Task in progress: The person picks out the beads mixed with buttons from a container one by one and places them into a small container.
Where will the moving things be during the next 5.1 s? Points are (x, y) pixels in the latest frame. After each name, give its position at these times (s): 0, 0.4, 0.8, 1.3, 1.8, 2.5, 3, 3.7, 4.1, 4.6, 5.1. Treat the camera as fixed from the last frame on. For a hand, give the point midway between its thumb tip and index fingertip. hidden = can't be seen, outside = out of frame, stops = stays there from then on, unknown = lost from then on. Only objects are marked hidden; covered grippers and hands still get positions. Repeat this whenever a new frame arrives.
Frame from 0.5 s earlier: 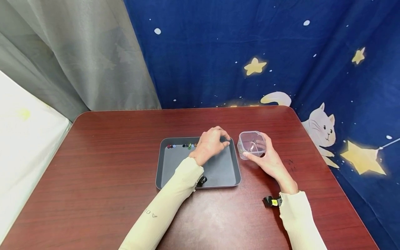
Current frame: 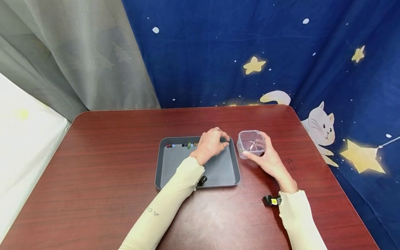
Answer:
yellow-green glass bead: hidden hidden (226, 144) (226, 144) (227, 145) (227, 144) (228, 140) (233, 134) (236, 133) (240, 134) (243, 137)
left hand: (225, 143) (224, 144) (224, 144) (223, 145) (225, 147) (224, 147) (224, 143) (231, 135) (233, 135) (238, 135) (241, 139)

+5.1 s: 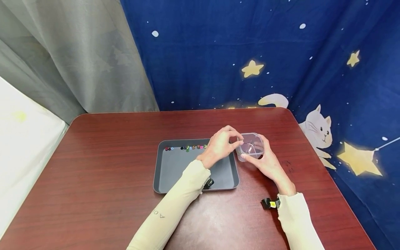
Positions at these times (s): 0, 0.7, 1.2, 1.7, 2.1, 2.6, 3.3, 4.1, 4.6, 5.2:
left hand: (240, 142) (241, 145) (241, 145) (240, 146) (236, 144) (230, 143) (219, 143) (207, 144) (202, 145) (201, 148)

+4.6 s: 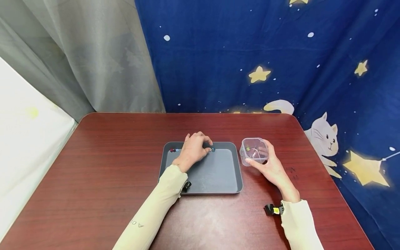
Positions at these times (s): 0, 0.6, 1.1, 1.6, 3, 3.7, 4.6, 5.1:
clear glass bead with yellow swirl: (210, 149) (210, 149) (210, 152) (209, 152) (212, 144) (217, 142) (224, 141) (226, 141)
left hand: (207, 148) (206, 150) (206, 153) (206, 153) (209, 145) (214, 144) (221, 142) (223, 143)

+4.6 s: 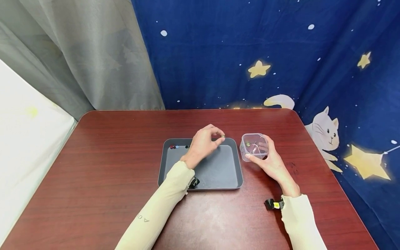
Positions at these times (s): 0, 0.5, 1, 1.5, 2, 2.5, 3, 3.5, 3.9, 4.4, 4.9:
clear glass bead with yellow swirl: (224, 137) (226, 137) (230, 137) (234, 137) (237, 138) (240, 139) (244, 139) (247, 142) (248, 143) (253, 147) (259, 151)
left hand: (221, 139) (223, 139) (227, 138) (231, 138) (234, 139) (237, 140) (242, 141) (245, 143) (246, 144) (244, 145) (243, 145)

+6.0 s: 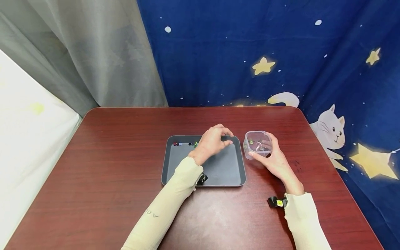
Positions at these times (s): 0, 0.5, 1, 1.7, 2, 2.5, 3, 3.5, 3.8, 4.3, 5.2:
blue glass bead: hidden hidden (217, 144) (217, 144) (216, 145) (216, 145) (219, 141) (223, 137) (225, 136) (230, 136) (237, 136)
left hand: (229, 140) (220, 142) (217, 146) (214, 146) (213, 146) (214, 146) (216, 143) (220, 139) (222, 137) (228, 138) (235, 138)

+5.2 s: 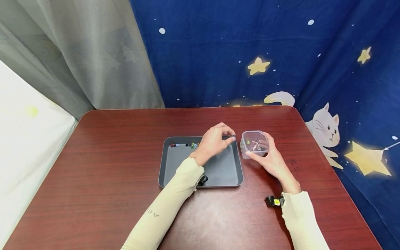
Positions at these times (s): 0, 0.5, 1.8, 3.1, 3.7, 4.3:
blue glass bead: (234, 136) (237, 136) (243, 136) (253, 149) hidden hidden
left hand: (232, 138) (235, 138) (242, 137) (246, 141) stops

